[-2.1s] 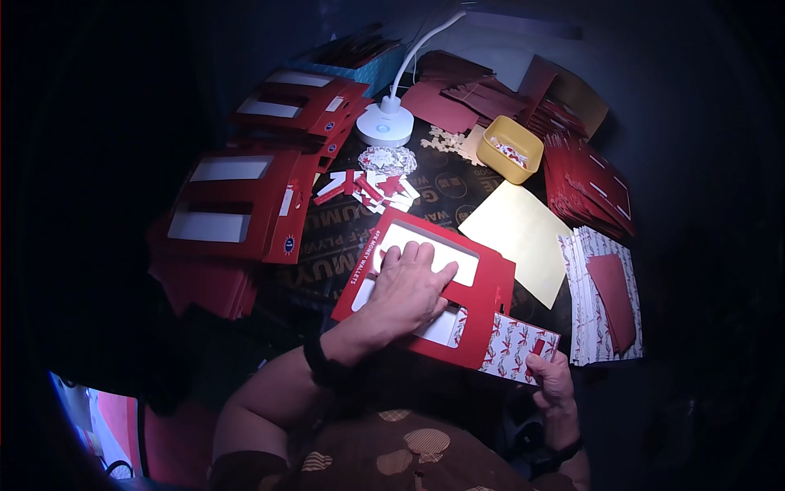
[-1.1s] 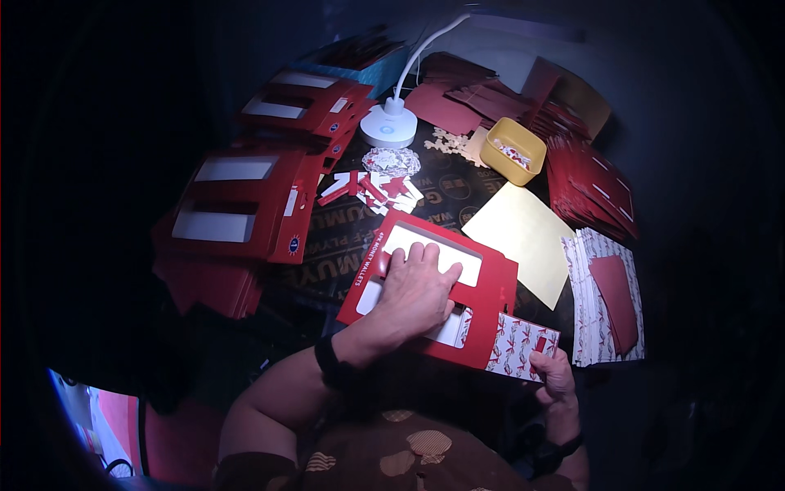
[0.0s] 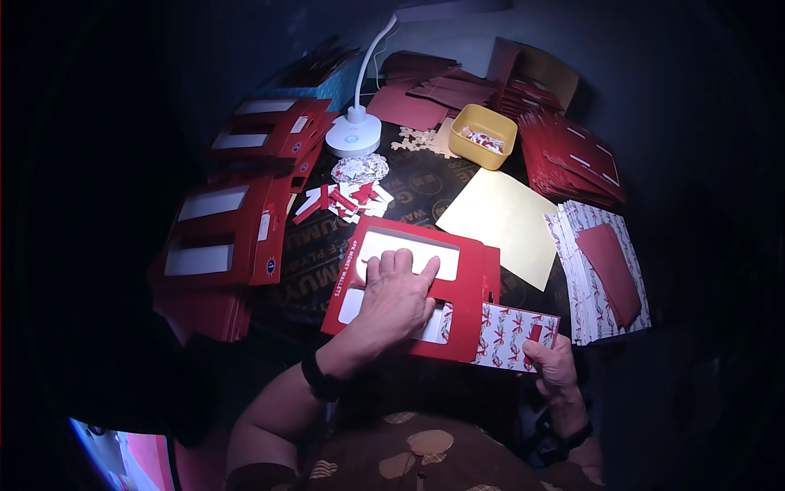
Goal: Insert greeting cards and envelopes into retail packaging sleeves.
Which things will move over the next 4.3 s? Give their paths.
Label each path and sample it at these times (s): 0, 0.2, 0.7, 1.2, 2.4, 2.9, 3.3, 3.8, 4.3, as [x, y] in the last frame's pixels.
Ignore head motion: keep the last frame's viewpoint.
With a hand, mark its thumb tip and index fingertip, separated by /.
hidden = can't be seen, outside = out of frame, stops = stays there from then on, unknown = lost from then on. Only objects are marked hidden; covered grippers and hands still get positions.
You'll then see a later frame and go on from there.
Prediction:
left hand: [428, 299]/[433, 261] [427, 299]/[429, 257] [426, 299]/[432, 259] [432, 297]/[445, 262] [442, 292]/[452, 262] [435, 287]/[444, 268] [434, 292]/[433, 284] [436, 291]/[436, 285] [437, 290]/[440, 283]

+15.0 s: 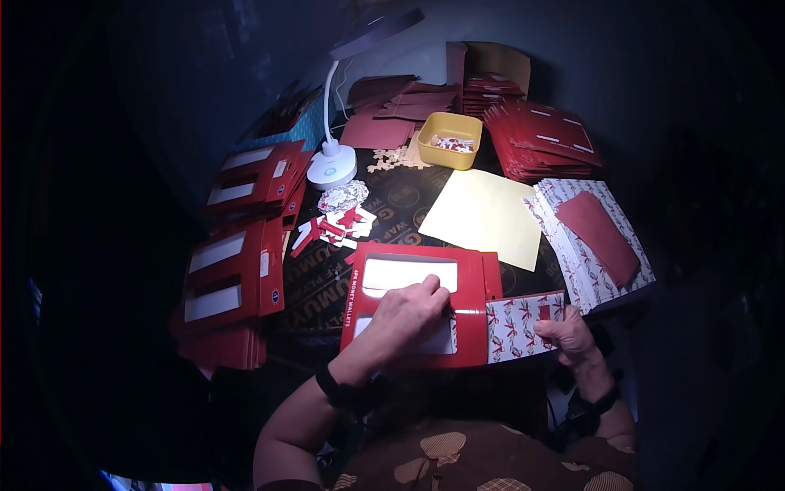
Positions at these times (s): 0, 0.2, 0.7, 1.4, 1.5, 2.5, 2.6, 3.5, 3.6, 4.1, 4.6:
red two-window packaging sleeve: [421, 304] [421, 304] [421, 308] [422, 309] [421, 309] [424, 305] [423, 303] [421, 270] [413, 265] [401, 246] [404, 229]
bow-patterned cards with envelopes: [509, 328] [509, 329] [510, 329] [511, 324] [511, 324] [492, 332] [494, 332] [480, 291] [471, 285] [443, 268] [437, 254]
left hand: [438, 307]/[440, 301] [440, 306]/[441, 300] [440, 308]/[438, 303] [439, 307]/[438, 300] [439, 306]/[438, 300] [416, 306]/[429, 292] [380, 293]/[389, 278] [346, 281]/[367, 273] [344, 281]/[365, 269] [333, 272]/[353, 254] [344, 251]/[357, 235]
right hand: [536, 323]/[532, 316] [533, 323]/[530, 316] [537, 322]/[537, 316] [541, 318]/[536, 311] [541, 318]/[536, 310] [520, 333]/[516, 320] [522, 333]/[517, 320] [516, 266]/[517, 250] [511, 257]/[511, 243] [491, 234]/[491, 220] [479, 219]/[476, 217]

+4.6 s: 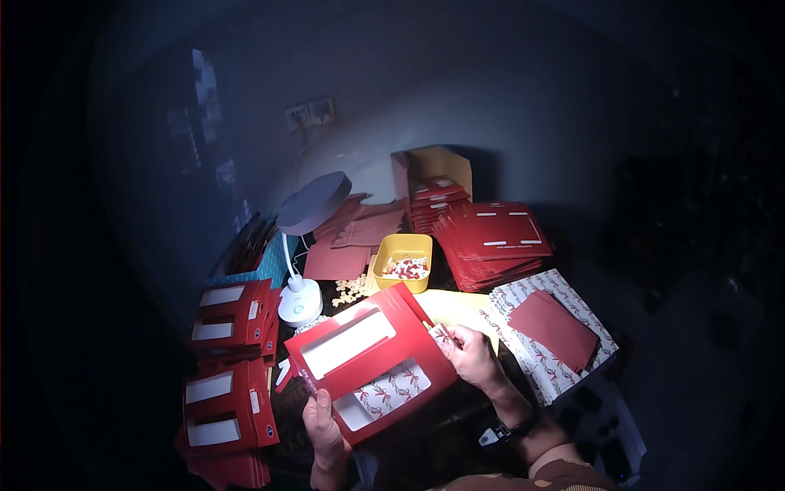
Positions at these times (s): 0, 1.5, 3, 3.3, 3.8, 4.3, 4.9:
red two-window packaging sleeve: [370, 362] [371, 349] [364, 334] [360, 329] [398, 338] [381, 358] [374, 342]
bow-patterned cards with envelopes: [405, 376] [400, 365] [381, 370] [376, 365] [424, 370] [426, 373] [417, 363]
left hand: [321, 387]/[330, 370] [318, 378]/[335, 362] [343, 384]/[331, 361] [341, 382]/[330, 357] [318, 375]/[323, 357] [340, 386]/[341, 376] [337, 382]/[339, 366]
right hand: [437, 340]/[436, 337] [448, 338]/[437, 324] [431, 336]/[453, 296] [433, 332]/[430, 314] [444, 327]/[437, 316] [434, 355]/[427, 334] [422, 344]/[411, 333]

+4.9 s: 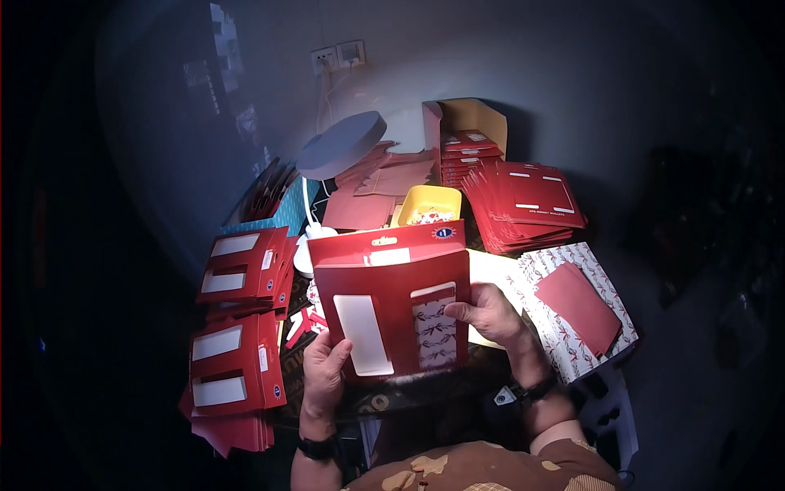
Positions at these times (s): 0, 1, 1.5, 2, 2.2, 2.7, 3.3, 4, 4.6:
red two-window packaging sleeve: [392, 303] [407, 345] stops
bow-patterned cards with envelopes: [435, 329] [436, 354] stops
left hand: [349, 344]/[353, 326] [403, 387]/[385, 349] [418, 404]/[404, 354] [405, 343]/[395, 320] [406, 338]/[393, 315] [410, 336]/[397, 315] [409, 343]/[405, 329] [413, 350]/[407, 333] [421, 352]/[406, 330]
right hand: [444, 310]/[433, 296] [432, 346]/[428, 319] [435, 353]/[438, 326] [434, 353]/[439, 319] [433, 352]/[441, 315] [430, 356]/[431, 327] [452, 336]/[448, 319] [433, 360]/[438, 332] [433, 358]/[436, 330]

